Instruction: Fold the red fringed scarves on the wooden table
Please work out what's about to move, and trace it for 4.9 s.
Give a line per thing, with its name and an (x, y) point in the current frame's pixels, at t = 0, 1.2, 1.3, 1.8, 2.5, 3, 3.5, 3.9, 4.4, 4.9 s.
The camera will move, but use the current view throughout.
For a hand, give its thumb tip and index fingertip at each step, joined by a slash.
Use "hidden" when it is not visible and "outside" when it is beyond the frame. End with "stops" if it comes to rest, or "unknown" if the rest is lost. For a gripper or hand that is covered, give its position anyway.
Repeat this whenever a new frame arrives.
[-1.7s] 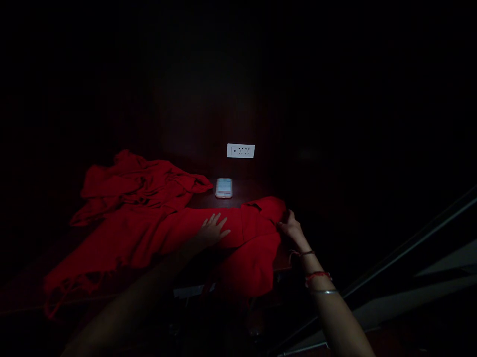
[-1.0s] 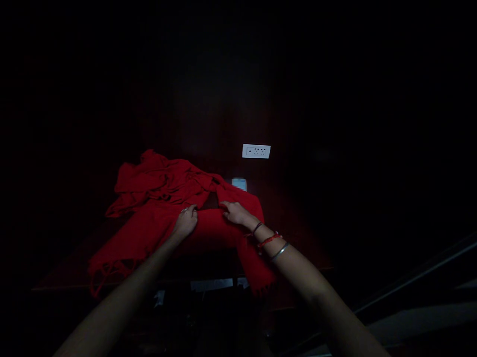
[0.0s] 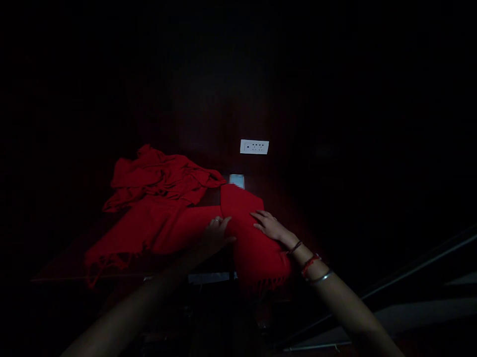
left hand: (232, 228)/(226, 212) (234, 231)/(233, 216) (235, 230)/(233, 215) (229, 207)/(224, 198) (217, 205)/(213, 199) (217, 206)/(212, 199) (221, 207)/(219, 199) (213, 207)/(214, 201) (232, 223)/(218, 203) (225, 211)/(220, 200)
right hand: (254, 224)/(253, 211) (248, 234)/(247, 221) (249, 232)/(248, 219) (249, 197)/(252, 189) (236, 194)/(236, 192) (231, 216)/(230, 206) (236, 210)/(236, 201) (231, 192)/(230, 190) (234, 180)/(235, 181) (233, 184)/(233, 175)

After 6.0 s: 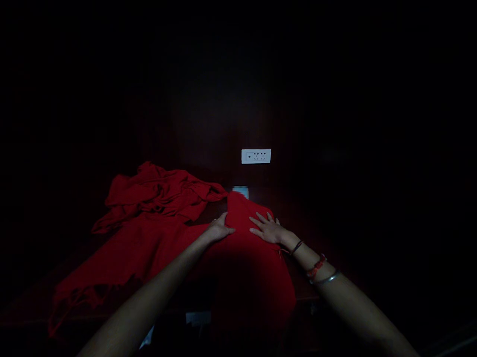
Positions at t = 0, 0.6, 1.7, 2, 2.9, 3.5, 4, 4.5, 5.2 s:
left hand: (235, 227)/(230, 212) (236, 228)/(228, 215) (231, 249)/(227, 232) (233, 213)/(227, 208) (225, 217)/(229, 211) (237, 220)/(233, 207) (232, 221)/(231, 211) (222, 228)/(224, 218) (232, 235)/(234, 221)
right hand: (250, 228)/(250, 216) (244, 227)/(247, 211) (242, 231)/(242, 219) (250, 212)/(250, 204) (242, 195)/(243, 195) (249, 189)/(250, 187) (245, 229)/(247, 218) (247, 227)/(248, 217) unknown

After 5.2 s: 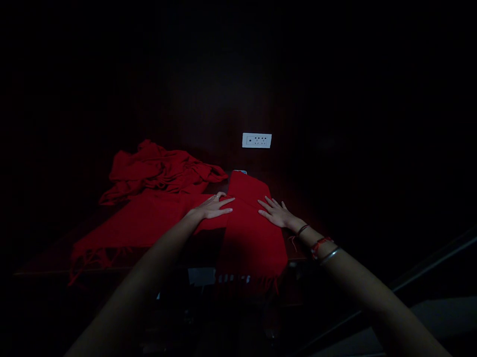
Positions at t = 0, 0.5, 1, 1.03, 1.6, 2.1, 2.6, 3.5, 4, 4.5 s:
red fringed scarf: (227, 218) (227, 215) (228, 215) (228, 215) (228, 216) (222, 219) (238, 218) (252, 211) (253, 216) (253, 211)
left hand: (232, 211)/(234, 199) (220, 209)/(220, 198) (217, 214)/(221, 202) (219, 212)/(223, 201) (205, 206)/(207, 197) (134, 205)/(130, 199) (194, 208)/(187, 198) (219, 194)/(217, 187) (238, 201)/(239, 191) (229, 194)/(232, 186)

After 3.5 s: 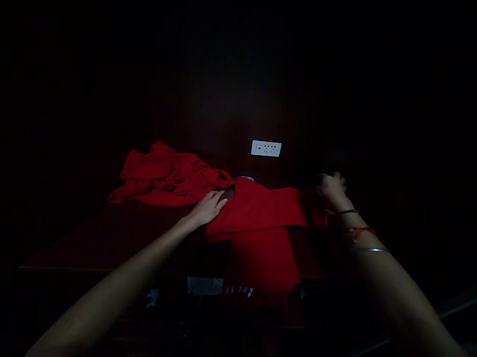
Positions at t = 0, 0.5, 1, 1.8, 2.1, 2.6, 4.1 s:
red fringed scarf: (259, 220) (259, 225) (259, 220) (262, 223) (262, 223) (254, 224) (247, 223)
left hand: (226, 200)/(224, 192) (245, 208)/(246, 198) (236, 200)/(240, 193) (237, 201)/(239, 195) (240, 207)/(242, 196) (238, 226)/(243, 216) (227, 209)/(227, 198)

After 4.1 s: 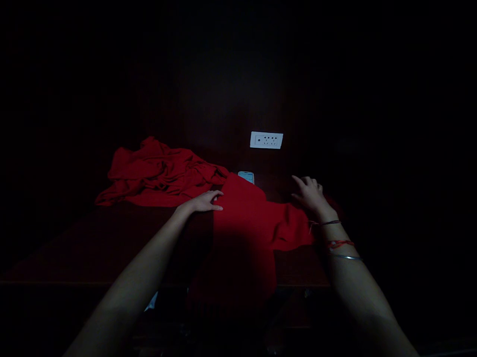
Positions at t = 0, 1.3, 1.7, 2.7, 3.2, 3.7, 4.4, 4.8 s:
red fringed scarf: (246, 223) (252, 225) (252, 225) (263, 232) (265, 232) (264, 232) (266, 227) (267, 220)
left hand: (224, 209)/(224, 196) (227, 240)/(236, 217) (227, 242)/(236, 216) (233, 244)/(235, 243) (231, 238)/(235, 240) (232, 246)/(237, 249) (241, 212)/(243, 199) (240, 215)/(243, 198)
right hand: (290, 191)/(293, 176) (253, 224)/(246, 206) (257, 247)/(248, 213) (285, 237)/(283, 230) (290, 235)/(285, 223) (268, 249)/(265, 230) (276, 202)/(278, 202) (286, 181)/(289, 180)

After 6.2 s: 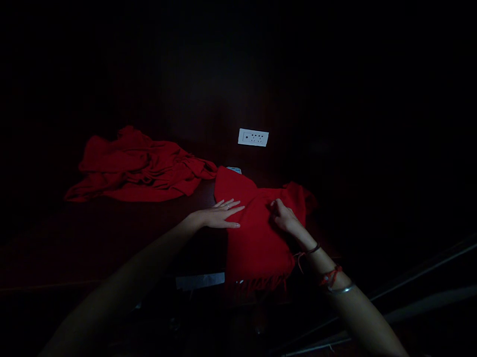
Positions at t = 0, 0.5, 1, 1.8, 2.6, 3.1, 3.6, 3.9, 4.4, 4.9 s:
red fringed scarf: (256, 221) (254, 222) (255, 221) (252, 220) (246, 210) (231, 218) stops
left hand: (239, 228)/(244, 208) (239, 228)/(244, 208) (233, 212)/(234, 199) (232, 212)/(234, 200) (226, 217)/(228, 201) (210, 218)/(214, 201) (246, 230)/(254, 222) (234, 227)/(253, 221) (241, 218)/(242, 219) (240, 220)/(241, 220)
right hand: (273, 217)/(268, 206) (263, 219)/(258, 206) (264, 200)/(262, 198) (265, 189)/(266, 191) (317, 157)/(320, 158) (265, 203)/(264, 193) (291, 227)/(279, 214) (301, 206)/(296, 205) (322, 167)/(318, 167) unknown

